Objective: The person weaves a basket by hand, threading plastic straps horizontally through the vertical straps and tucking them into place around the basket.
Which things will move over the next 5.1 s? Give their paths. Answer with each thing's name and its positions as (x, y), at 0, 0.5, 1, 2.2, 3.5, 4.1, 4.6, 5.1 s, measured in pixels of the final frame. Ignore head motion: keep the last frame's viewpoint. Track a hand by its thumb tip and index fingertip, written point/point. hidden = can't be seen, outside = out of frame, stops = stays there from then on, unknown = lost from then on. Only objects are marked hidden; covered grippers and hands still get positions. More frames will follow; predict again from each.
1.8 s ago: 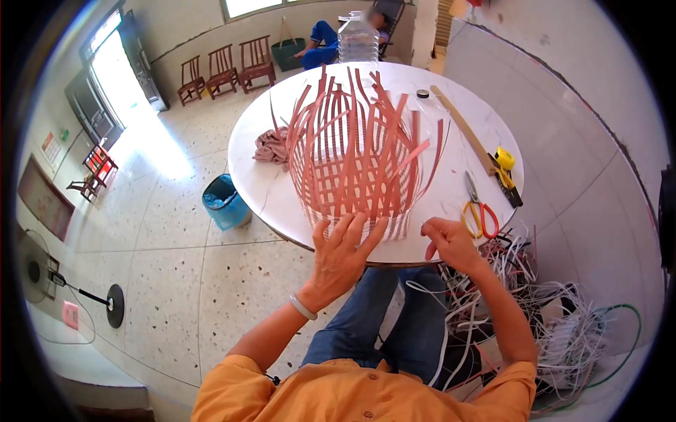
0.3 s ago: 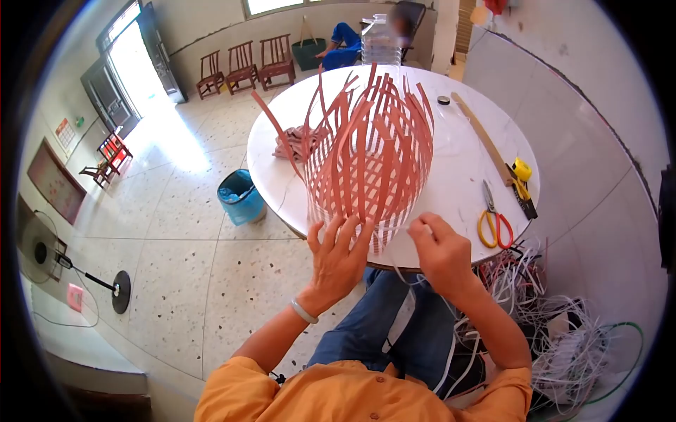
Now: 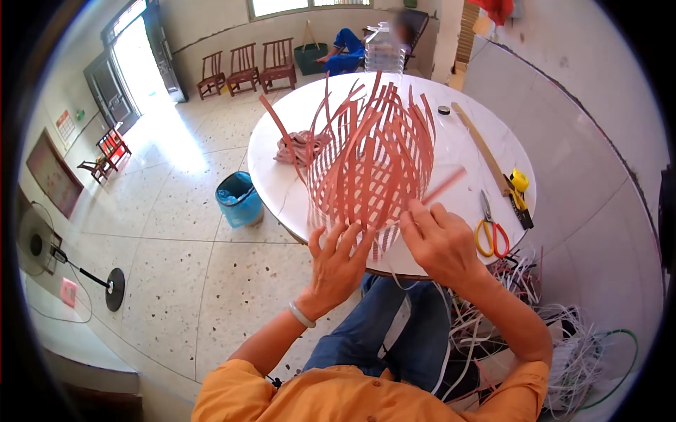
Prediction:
long white plastic strap: (395, 276) (403, 271) (400, 275) (399, 277) (415, 299) (412, 217) (403, 225) (429, 212)
left hand: (362, 253)/(370, 230) (360, 252)/(369, 230) (361, 253)/(368, 230) (360, 252)/(369, 228) (351, 250)/(357, 228) stops
right hand: (413, 231)/(411, 218) (450, 214)/(451, 218) (424, 219)/(418, 215) (451, 231)/(449, 229) (400, 243)/(395, 228) (388, 251)/(388, 238) (408, 227)/(412, 223) (413, 230)/(413, 230)

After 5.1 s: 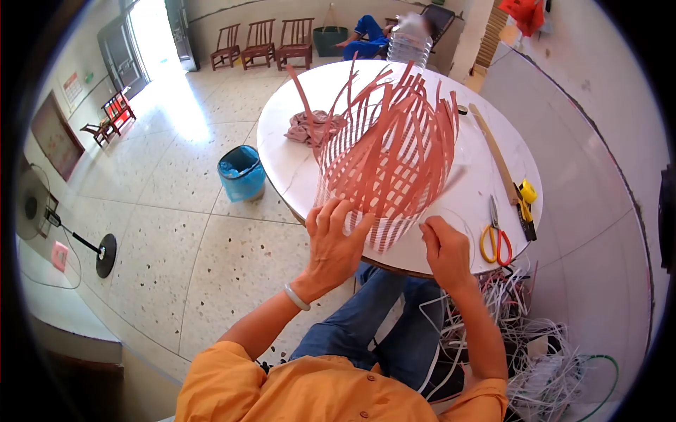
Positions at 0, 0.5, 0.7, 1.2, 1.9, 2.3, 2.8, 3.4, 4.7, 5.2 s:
red and white woven basket: (386, 164) (385, 165) (385, 166) (386, 167) (380, 173) (380, 170) (419, 179) stops
long white plastic strap: (444, 211) (431, 299) (432, 303) (436, 232) (418, 288) stops
left hand: (360, 236)/(369, 217) (358, 239)/(367, 217) (355, 237)/(368, 218) (354, 236)/(366, 218) (334, 237)/(324, 202) (344, 209)/(311, 174) (359, 201)/(337, 168) (359, 242)/(349, 218) stops
right hand: (425, 226)/(425, 227) (430, 225)/(428, 217) (427, 227)/(424, 218) (447, 207)/(442, 205) (459, 218)/(464, 203) (443, 188)/(450, 172) (467, 232)/(480, 223) outside (420, 345)/(422, 353) (418, 342)/(420, 351)

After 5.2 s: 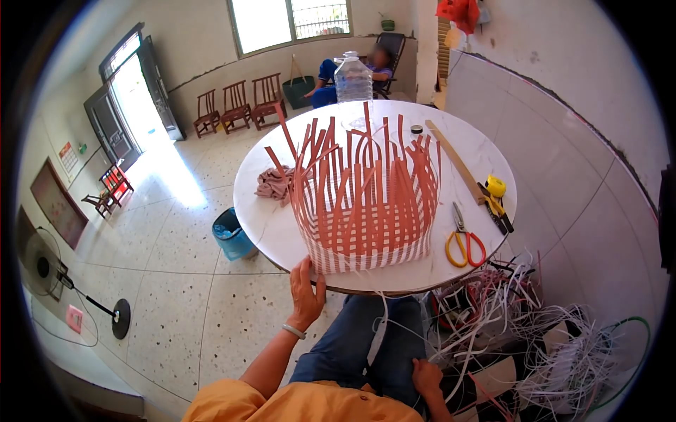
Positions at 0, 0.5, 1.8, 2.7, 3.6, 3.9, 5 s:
long white plastic strap: (384, 303) (384, 303) (384, 303) (384, 303) (380, 296) (382, 271) (373, 295)
left hand: (320, 275)/(308, 256) (320, 275)/(308, 256) (331, 284)/(308, 256) (331, 285)/(308, 255) (331, 267)/(335, 250) (333, 264)/(342, 251) (337, 268)/(342, 255)
right hand: (414, 361)/(418, 368) (415, 358)/(419, 366) (428, 362)/(428, 366) (414, 353)/(409, 354) (375, 268)/(378, 259) (373, 267)/(373, 263) (372, 262)/(379, 247)

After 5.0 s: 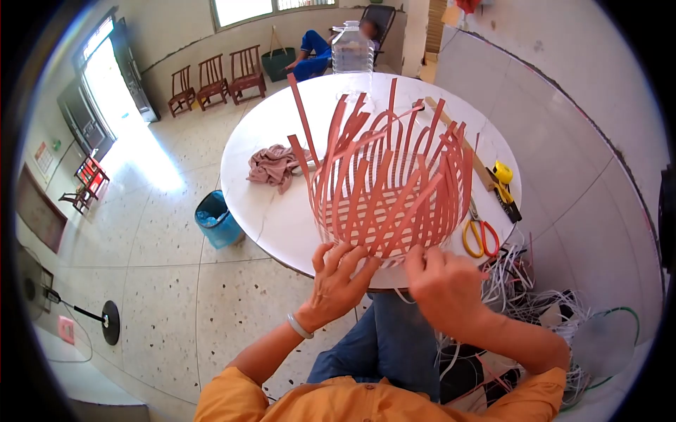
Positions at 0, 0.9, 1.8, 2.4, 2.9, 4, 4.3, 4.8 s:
long white plastic strap: (401, 294) (420, 299) (421, 293) (425, 296) (425, 296) (417, 293) (417, 293) (404, 285)
right hand: (416, 269)/(423, 252) (439, 262)/(439, 254) (448, 259)/(442, 253) (451, 257)/(448, 251) (451, 255)/(448, 242) (448, 272)/(453, 251) (417, 275)/(420, 251) (415, 271)/(417, 247)

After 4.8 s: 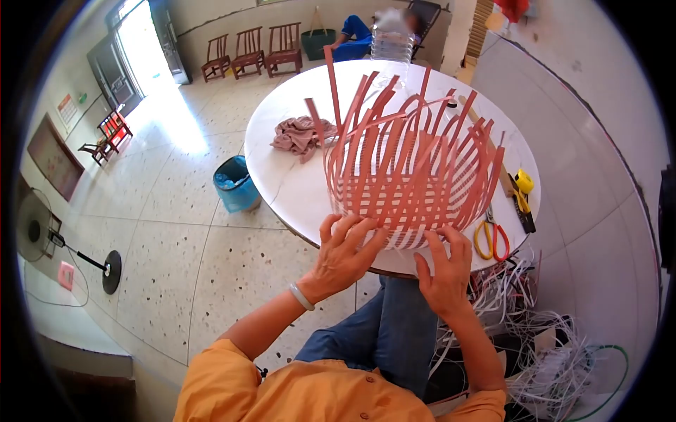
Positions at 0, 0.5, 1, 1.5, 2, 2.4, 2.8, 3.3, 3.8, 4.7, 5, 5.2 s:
long white plastic strap: (409, 266) (397, 256) (404, 249) (400, 242) (396, 235) (415, 239) (428, 236) (445, 233) (449, 248) hidden hidden hidden
left hand: (373, 247)/(384, 228) (357, 245)/(360, 219) (361, 241)/(372, 222) (363, 244)/(372, 226) (359, 244)/(371, 225) (360, 244)/(374, 227) (357, 246)/(371, 227) (356, 244)/(373, 227) (380, 254)/(390, 233) (402, 260)/(409, 241) (401, 259)/(410, 239) (398, 254)/(406, 235)
right hand: (421, 257)/(428, 231) (398, 266)/(404, 247) (409, 258)/(411, 246) (401, 232)/(397, 213) (422, 250)/(429, 245) (429, 252)/(425, 239) (425, 251)/(421, 235) (466, 236)/(465, 228) (460, 258)/(457, 256) (464, 235)/(461, 223) (450, 245)/(447, 232) (447, 261)/(453, 251)

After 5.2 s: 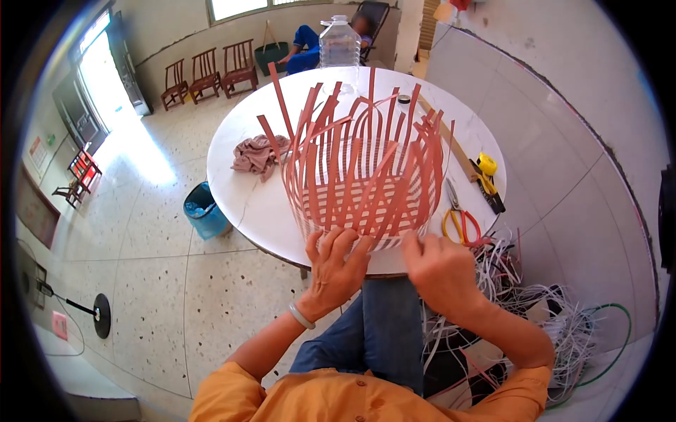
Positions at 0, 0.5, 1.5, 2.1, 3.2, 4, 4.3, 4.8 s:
long white plastic strap: hidden (420, 237) (403, 277) (403, 263) (374, 286) (390, 290) stops
right hand: (411, 257)/(415, 246) (428, 239)/(429, 247) (413, 262)/(414, 246) (404, 269)/(402, 256) (392, 266)/(395, 251) (425, 251)/(425, 252) (416, 248)/(411, 242) (430, 251)/(434, 244)

